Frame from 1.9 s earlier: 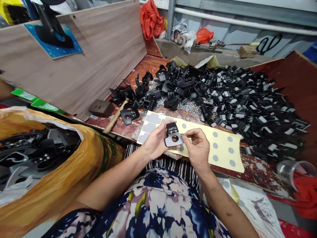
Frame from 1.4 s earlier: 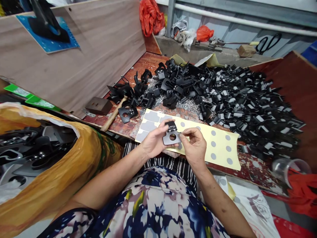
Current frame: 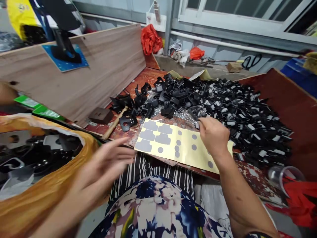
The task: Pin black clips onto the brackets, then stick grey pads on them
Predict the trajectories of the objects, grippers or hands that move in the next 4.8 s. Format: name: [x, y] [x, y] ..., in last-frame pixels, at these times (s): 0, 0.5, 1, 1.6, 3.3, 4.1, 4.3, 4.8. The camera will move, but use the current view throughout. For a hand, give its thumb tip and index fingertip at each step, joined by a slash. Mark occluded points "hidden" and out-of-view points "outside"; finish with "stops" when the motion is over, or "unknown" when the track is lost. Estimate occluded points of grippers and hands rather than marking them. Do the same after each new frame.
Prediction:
black bracket with clip: [197, 119] [152, 130] [153, 132] [159, 138] hidden hidden hidden hidden
black bracket with clip: [167, 111] [167, 111] [167, 111] [167, 111] [166, 110] [151, 127] [150, 127] [156, 134]
grey adhesive pad: [162, 139] [162, 139] [168, 147] [160, 145] hidden hidden hidden hidden
grey adhesive pad: [165, 129] [165, 129] [165, 129] [165, 129] [165, 129] [162, 132] [162, 145] [165, 138]
right hand: [197, 124]/[193, 122] [172, 145]/[167, 140] [175, 144]/[177, 139] [169, 141]/[169, 137] [171, 114]/[166, 112] [172, 136]/[168, 137] [174, 145]/[170, 144] [173, 136]/[176, 129]

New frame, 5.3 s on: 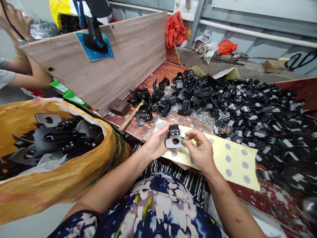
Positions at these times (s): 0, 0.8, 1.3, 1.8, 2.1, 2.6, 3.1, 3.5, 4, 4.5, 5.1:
black bracket with clip: [174, 136] [173, 135] [157, 149] hidden hidden hidden hidden hidden hidden hidden hidden
black bracket with clip: [144, 117] [144, 117] [144, 117] [141, 116] [138, 144] [162, 128] [165, 130] [168, 140] [167, 141] [169, 141] [176, 143]
grey adhesive pad: [157, 148] [157, 148] [157, 148] [157, 148] [157, 148] [157, 148] [168, 156] [168, 146] [168, 146] [169, 151] [173, 152]
left hand: [171, 123]/[179, 125] [176, 133]/[177, 125] [169, 149]/[166, 134] unknown
right hand: [183, 140]/[185, 135] [182, 140]/[183, 136] [171, 148]/[176, 134] [149, 118]/[143, 116] [157, 139]/[144, 135] [168, 158]/[162, 155] [175, 158]/[177, 154] [178, 144]/[182, 143] [178, 144]/[180, 143] [178, 150]/[179, 147] [184, 147]/[182, 147]

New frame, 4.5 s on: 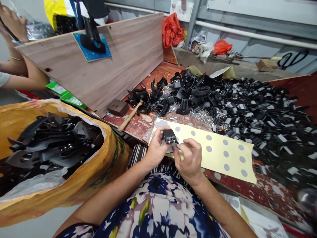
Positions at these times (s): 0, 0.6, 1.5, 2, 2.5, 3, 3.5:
black bracket with clip: [169, 139] [177, 141] hidden hidden hidden hidden hidden
black bracket with clip: [183, 108] [183, 108] [183, 108] [178, 110] [157, 117] [167, 119] [171, 132]
grey adhesive pad: hidden [161, 135] [161, 135] [161, 135] [161, 135] [150, 161] [173, 138]
left hand: [177, 142]/[169, 131] [177, 143]/[176, 135] unknown
right hand: [178, 148]/[179, 144] [184, 145]/[182, 145] [190, 145]/[189, 136] [185, 111]/[185, 112] [174, 141]/[166, 137] [168, 157]/[165, 150] [182, 136]/[184, 134]

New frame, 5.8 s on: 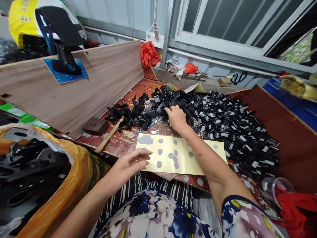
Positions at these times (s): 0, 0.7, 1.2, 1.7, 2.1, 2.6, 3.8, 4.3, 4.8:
black bracket with clip: hidden [160, 162] [143, 170] [144, 166] [136, 153] [139, 153] hidden hidden hidden
grey adhesive pad: [146, 139] [146, 139] [146, 139] [109, 140] [149, 156] [142, 158] hidden hidden hidden
yellow backing sheet with grey dots: [181, 155] [181, 155] [181, 155] [181, 155] [181, 155] [181, 155] [181, 161] [183, 171] [205, 177]
left hand: [144, 160]/[148, 153] [166, 166]/[170, 144] [142, 175]/[150, 161] [148, 165]/[150, 156] [129, 147]/[138, 139] [131, 146]/[141, 140] unknown
right hand: [170, 116]/[165, 109] [177, 160]/[163, 156] [157, 151]/[151, 144] [138, 158]/[134, 137] [155, 153]/[156, 145] [150, 153]/[152, 145] [161, 172]/[160, 158] [170, 173]/[163, 168] [184, 198]/[188, 183]

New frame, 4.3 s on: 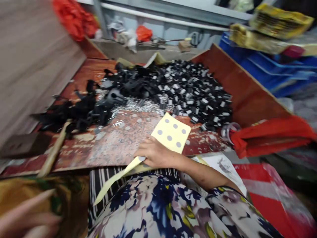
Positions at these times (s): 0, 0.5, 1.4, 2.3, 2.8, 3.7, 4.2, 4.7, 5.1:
yellow backing sheet with grey dots: [155, 151] [167, 150] hidden hidden hidden hidden hidden hidden hidden
yellow sheet full of grey pads: [155, 59] [155, 59] [155, 59] [155, 59] [151, 58] [149, 100] [147, 139] [143, 140] [139, 150]
right hand: [144, 157]/[135, 156] [154, 177]/[152, 163] unknown

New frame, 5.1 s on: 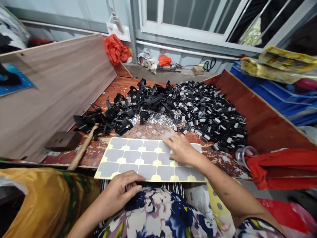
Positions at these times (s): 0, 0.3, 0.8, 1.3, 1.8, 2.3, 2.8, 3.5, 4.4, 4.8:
black bracket with clip: hidden hidden hidden hidden hidden [143, 118] [130, 148] [142, 143] [141, 151] [141, 150]
grey adhesive pad: hidden hidden hidden hidden hidden hidden hidden [156, 156] [144, 156] [144, 160]
yellow sheet full of grey pads: [151, 161] [154, 163] [174, 141] [193, 134] [170, 150] stops
left hand: [141, 184]/[146, 183] [138, 198]/[144, 195] [135, 161]/[144, 145] [141, 151]/[135, 134] [125, 148]/[122, 129] [151, 156]/[152, 143] [132, 150]/[128, 136] [146, 142]/[143, 133] [135, 142]/[144, 140] [147, 152]/[142, 142]
right hand: [171, 155]/[163, 141] [169, 154]/[169, 149] [190, 146]/[193, 137] [225, 147]/[233, 136] [160, 155]/[158, 142] [149, 118]/[141, 113] [153, 153]/[145, 152] [165, 157]/[166, 153] [153, 152]/[155, 150] [152, 154]/[152, 146]

